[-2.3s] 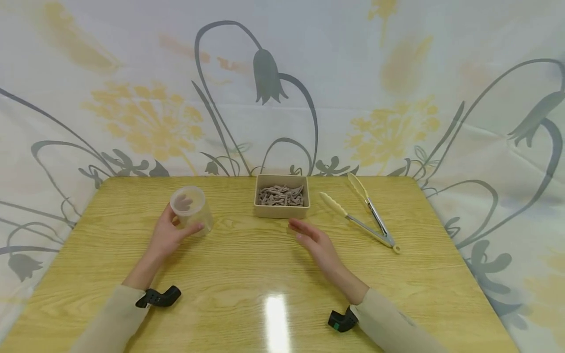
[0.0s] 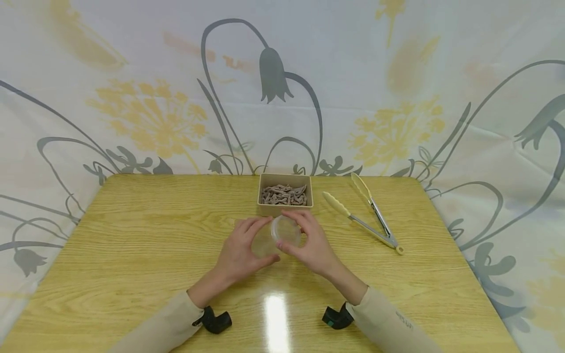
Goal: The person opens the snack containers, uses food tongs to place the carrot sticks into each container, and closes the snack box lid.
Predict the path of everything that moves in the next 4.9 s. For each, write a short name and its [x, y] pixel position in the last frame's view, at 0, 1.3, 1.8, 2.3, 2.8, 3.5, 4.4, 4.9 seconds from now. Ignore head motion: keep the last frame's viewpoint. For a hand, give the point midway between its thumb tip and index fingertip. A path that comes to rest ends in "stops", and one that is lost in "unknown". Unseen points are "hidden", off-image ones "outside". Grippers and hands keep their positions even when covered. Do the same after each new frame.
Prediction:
clear plastic jar: [269, 240] [273, 240] [275, 241] [276, 244] [276, 250] [273, 242] stops
left hand: [279, 238] [283, 236] [286, 240] [287, 240] [288, 245] [280, 240] stops
right hand: [281, 227] [288, 219] [285, 216] [286, 217] [284, 228] [290, 228] [288, 224] [286, 221]

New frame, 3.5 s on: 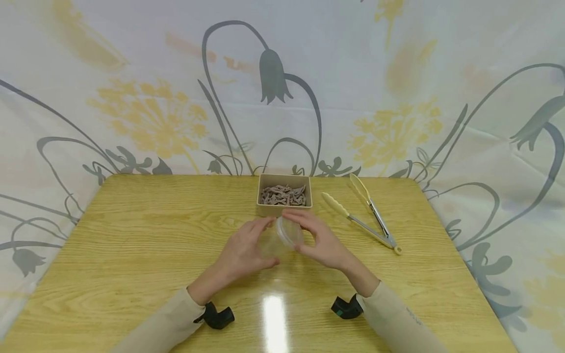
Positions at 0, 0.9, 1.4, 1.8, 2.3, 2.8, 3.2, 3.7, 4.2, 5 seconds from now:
clear plastic jar: [273, 242] [273, 240] [271, 240] [271, 241] [270, 237] stops
round clear plastic lid: [290, 230] [290, 228] [290, 228] [291, 230] [306, 225] [314, 231] [313, 239] [309, 243] stops
left hand: [280, 239] [280, 239] [279, 239] [280, 240] [274, 237] stops
right hand: [289, 228] [288, 224] [286, 221] [287, 224] [303, 222] [309, 227] [307, 234] [303, 242] [306, 236] [348, 208]

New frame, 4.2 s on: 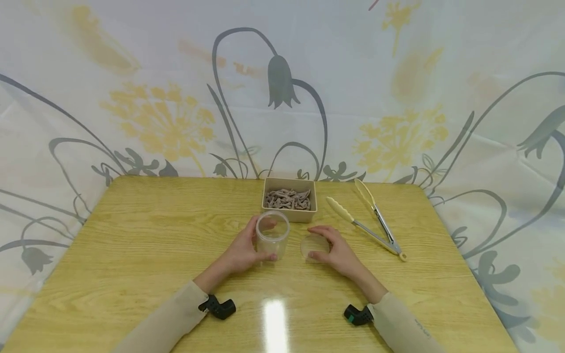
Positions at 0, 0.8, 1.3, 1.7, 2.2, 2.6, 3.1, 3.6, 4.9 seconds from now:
yellow-tipped metal food tongs: [367, 219] [367, 219] [367, 218] [365, 218] [366, 218] [366, 216] [364, 216] [364, 215] [347, 195]
right hand: [310, 240] [352, 212] [361, 208] [363, 209] [364, 208] [365, 208] [361, 209] [359, 209] [336, 191]

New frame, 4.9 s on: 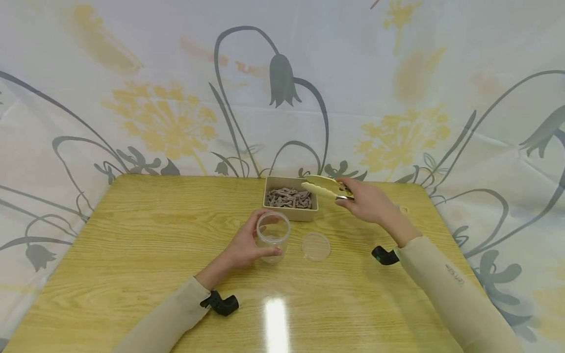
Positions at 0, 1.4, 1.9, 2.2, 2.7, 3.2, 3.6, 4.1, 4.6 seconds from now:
yellow-tipped metal food tongs: [348, 194] [319, 188] [325, 186] [328, 183] [332, 178] [334, 178] [336, 181] [326, 206] [323, 209]
bunch of brownish snack sticks: hidden [282, 196] [281, 190] [283, 186] [284, 179] [283, 178] [279, 180] [268, 209] [268, 213]
right hand: [337, 190] [311, 189] [315, 188] [320, 184] [325, 180] [327, 180] [327, 183] [317, 208] [312, 211]

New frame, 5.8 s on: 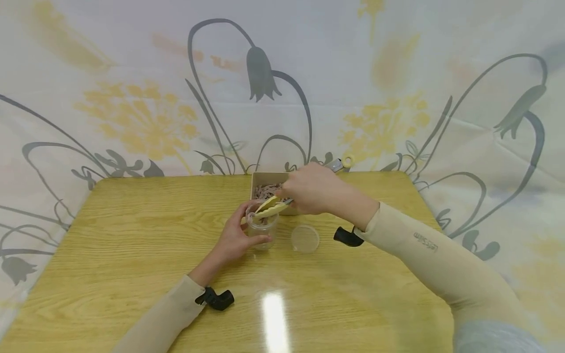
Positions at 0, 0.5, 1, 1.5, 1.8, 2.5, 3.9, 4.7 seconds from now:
yellow-tipped metal food tongs: [293, 194] [289, 194] [291, 193] [303, 188] [313, 180] [314, 182] [310, 181] [308, 183]
bunch of brownish snack sticks: [255, 216] [256, 217] [261, 239] stops
right hand: [288, 202] [290, 202] [288, 201] [295, 196] [305, 185] [308, 186] [304, 187] [300, 189]

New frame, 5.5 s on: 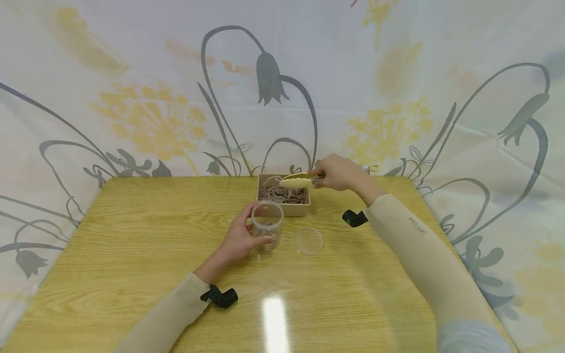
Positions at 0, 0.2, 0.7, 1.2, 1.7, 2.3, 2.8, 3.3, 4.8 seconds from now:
yellow-tipped metal food tongs: [318, 177] [321, 175] [322, 168] [320, 187] [317, 198] [307, 191] [298, 188] [285, 190] [316, 174]
bunch of brownish snack sticks: [276, 183] [278, 178] [279, 165] [269, 184] [264, 200] [262, 205] [261, 210] [260, 213] [267, 233]
right hand: [312, 182] [315, 179] [316, 171] [313, 189] [310, 201] [302, 199] [297, 196] [281, 199] [310, 179]

